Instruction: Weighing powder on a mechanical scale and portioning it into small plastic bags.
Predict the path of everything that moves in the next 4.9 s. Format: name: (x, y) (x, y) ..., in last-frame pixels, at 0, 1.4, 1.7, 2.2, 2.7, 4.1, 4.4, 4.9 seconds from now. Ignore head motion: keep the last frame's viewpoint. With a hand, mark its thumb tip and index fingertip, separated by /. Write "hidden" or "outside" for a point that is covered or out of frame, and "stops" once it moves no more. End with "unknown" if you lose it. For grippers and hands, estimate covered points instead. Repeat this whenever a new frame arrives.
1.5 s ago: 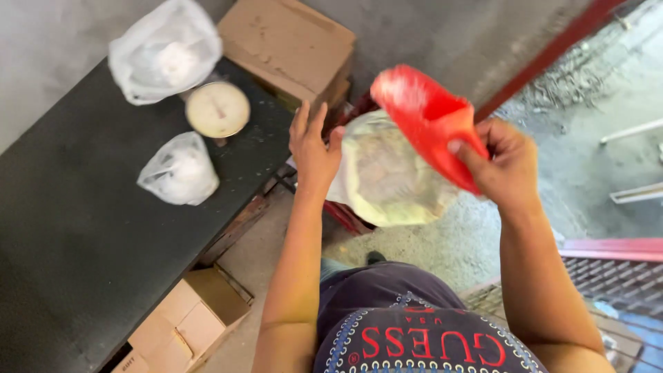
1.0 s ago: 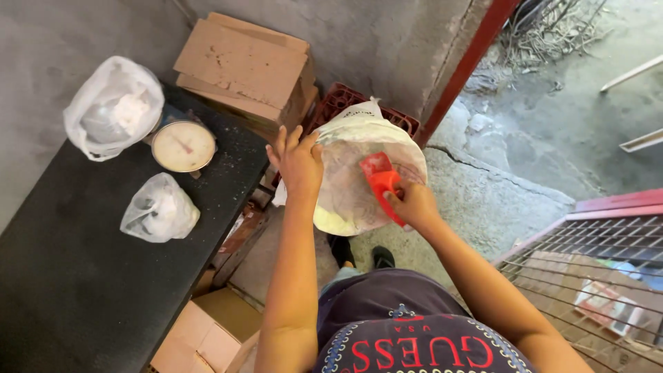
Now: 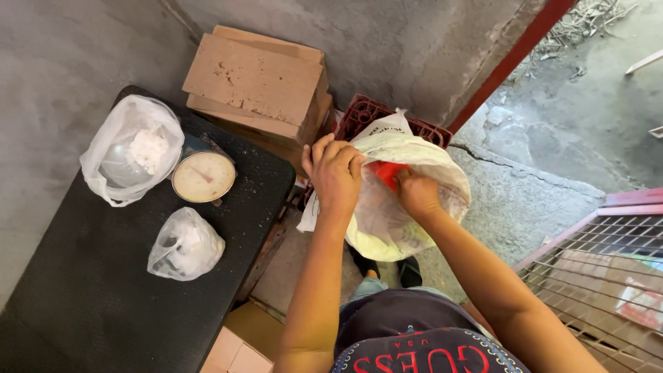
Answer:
red plastic scoop: (391, 174) (329, 248) (224, 214) (135, 143) (125, 127) (380, 217) (450, 235) (403, 207)
large white powder sack: (399, 192) (377, 171) (377, 171) (377, 171) (377, 171) (377, 171) (375, 177) (379, 181)
left hand: (363, 156)/(359, 158) (251, 240)/(240, 234) (169, 242)/(156, 237) (132, 217)/(102, 207) (137, 206)/(108, 195) (295, 228)/(272, 212) (353, 230)/(333, 213) (353, 218)/(337, 200)
right hand: (396, 180)/(403, 178) (356, 247)/(356, 232) (250, 209)/(253, 196) (138, 139)/(134, 120) (135, 120)/(140, 112) (413, 219)/(415, 219) (473, 232)/(477, 234) (415, 215)/(421, 206)

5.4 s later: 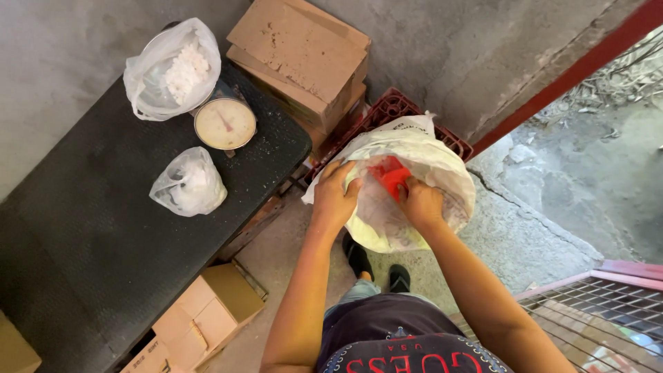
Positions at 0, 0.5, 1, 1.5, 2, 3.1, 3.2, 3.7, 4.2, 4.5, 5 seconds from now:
red plastic scoop: (392, 175) (393, 177) (421, 219) (391, 219) (248, 171) (159, 57) (165, 54) (231, 105) (291, 140) (410, 197) (440, 235)
left hand: (359, 181)/(352, 160) (366, 182)/(357, 163) (364, 192)/(351, 172) (307, 194)/(291, 176) (204, 183)/(191, 163) (166, 114)/(143, 97) (164, 118)/(140, 101) (170, 147)/(147, 126) (241, 169)/(222, 144) (307, 186)/(292, 165) (369, 214)/(340, 197)
right hand: (400, 188)/(408, 185) (403, 189)/(411, 189) (445, 236)/(452, 227) (424, 225)/(426, 212) (272, 176)/(280, 166) (177, 59)/(180, 58) (183, 52)/(187, 50) (248, 107)/(256, 103) (314, 146)/(321, 144) (448, 206)/(452, 202) (457, 240)/(463, 229)

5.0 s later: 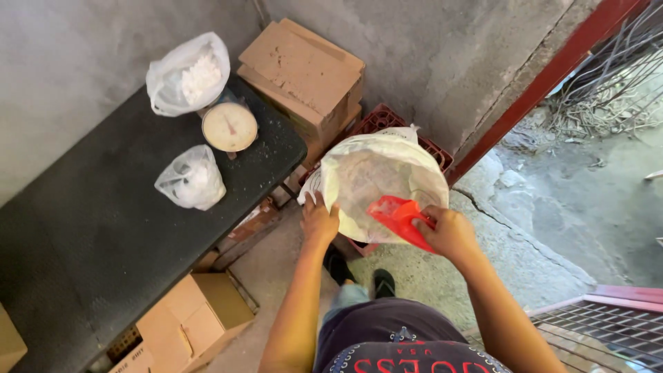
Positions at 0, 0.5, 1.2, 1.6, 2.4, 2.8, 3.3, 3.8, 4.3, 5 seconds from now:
red plastic scoop: (402, 220) (408, 208) (392, 204) (376, 193) (369, 201) (375, 220) (301, 163) (219, 111) (199, 65) (164, 79)
large white powder sack: (383, 186) (383, 194) (377, 197) (378, 197) (374, 199) (373, 195) (367, 187) stops
left hand: (341, 203)/(317, 189) (329, 202)/(308, 187) (335, 207)/(310, 190) (333, 206)/(308, 189) (327, 209)/(303, 192) (309, 194)/(293, 181) (230, 163)/(217, 146) (167, 130)/(153, 112) (178, 118)/(163, 99) (170, 108)/(161, 96)
right hand: (416, 224)/(422, 215) (421, 216)/(429, 208) (403, 215)/(411, 210) (389, 203)/(395, 199) (385, 210)/(391, 204) (400, 228)/(405, 219) (324, 164)/(331, 155) (232, 106)/(241, 102) (209, 62)/(207, 49) (173, 76)/(177, 69)

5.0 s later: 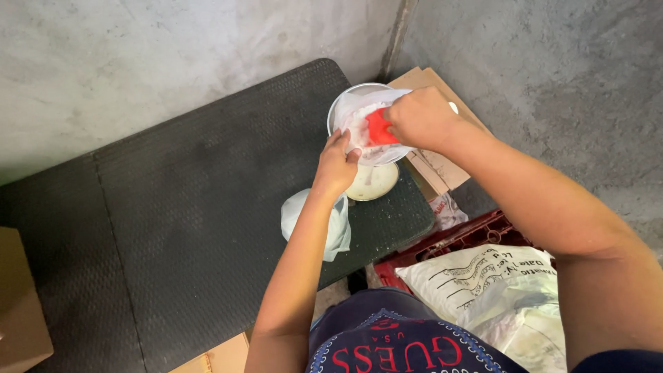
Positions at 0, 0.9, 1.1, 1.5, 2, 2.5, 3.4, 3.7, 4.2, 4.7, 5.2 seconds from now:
red plastic scoop: (380, 126) (472, 169) (504, 225) (615, 354) outside outside (518, 333) (526, 347) outside outside (464, 205)
large white powder sack: (495, 303) (495, 303) (495, 303) (495, 303) (537, 320) (507, 335) (506, 338) (504, 334) (515, 334) (506, 317) (506, 317)
left hand: (357, 151)/(347, 130) (381, 197)/(369, 166) (409, 226)/(401, 194) (480, 278)/(473, 243) (588, 300)/(581, 276) (546, 326)/(538, 301) (543, 324)/(540, 300) (541, 328)/(537, 301) (562, 359)/(555, 328) (505, 328)/(495, 296) (380, 195)/(371, 167)
right hand: (394, 129)/(401, 123) (497, 180)/(509, 177) (532, 240)/(533, 243) outside outside outside (523, 353)/(528, 354) (539, 371)/(543, 367) outside outside (500, 220)/(504, 213)

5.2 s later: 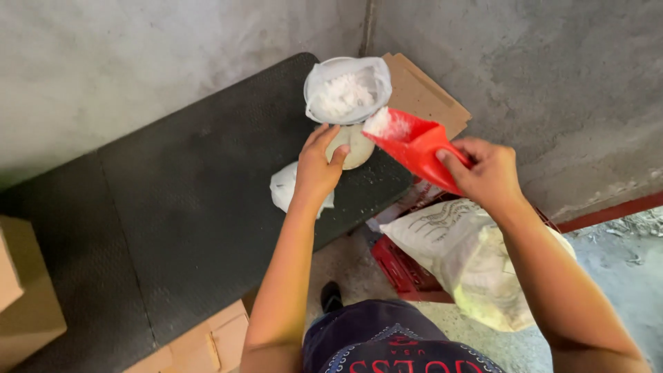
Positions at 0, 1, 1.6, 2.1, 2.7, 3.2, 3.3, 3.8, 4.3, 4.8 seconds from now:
red plastic scoop: (414, 146) (371, 83) (429, 139) (516, 214) (536, 334) (550, 286) (537, 284) (506, 260) (484, 266) (484, 278)
large white powder sack: (482, 259) (482, 259) (482, 259) (482, 259) (494, 286) (492, 282) (493, 278) (493, 267) (469, 265) (469, 269)
left hand: (345, 147)/(336, 125) (349, 126)/(343, 108) (384, 166)/(384, 147) (433, 213)/(433, 195) (507, 262)/(498, 246) (529, 247)/(525, 233) (529, 246)/(527, 232) (536, 213)/(538, 199) (502, 225)/(505, 207) (499, 235)/(499, 215)
right hand: (443, 153)/(448, 148) (390, 88)/(394, 86) (446, 151)/(459, 147) (549, 242)/(553, 243) (560, 353)/(564, 350) (531, 298)/(533, 299) (524, 300)/(528, 300) (506, 279)/(508, 271) (495, 284)/(497, 279) (493, 292)/(497, 291)

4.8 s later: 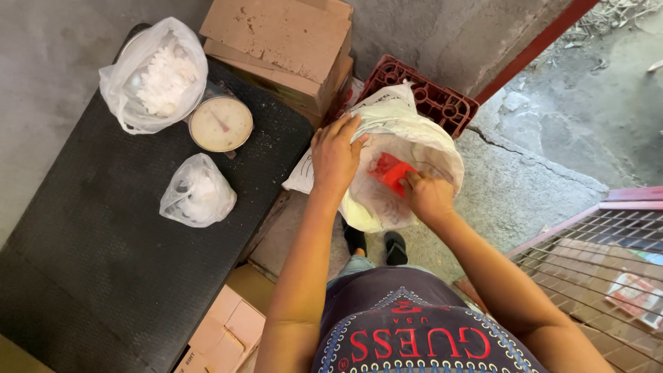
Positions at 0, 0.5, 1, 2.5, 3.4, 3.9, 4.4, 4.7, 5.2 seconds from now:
red plastic scoop: (393, 173) (378, 164) (385, 185) (126, 70) (298, 113) (421, 196) (375, 164) (363, 159) (399, 179)
large white powder sack: (396, 164) (395, 165) (387, 160) (383, 148) (383, 148) (387, 142) (386, 152) (391, 154) (395, 156)
left hand: (365, 136)/(357, 116) (362, 142)/(358, 119) (357, 154)/(349, 127) (147, 122)/(123, 102) (266, 137)/(256, 118) (339, 145)/(328, 133) (330, 164)/(320, 154) (327, 161)/(318, 149) (335, 162)/(324, 149)
right hand: (404, 182)/(409, 178) (386, 173)/(392, 169) (404, 197)/(410, 187) (135, 70)/(147, 63) (324, 109)/(330, 97) (445, 196)/(451, 186) (388, 172)/(392, 165) (379, 172)/(379, 162) (414, 185)/(416, 174)

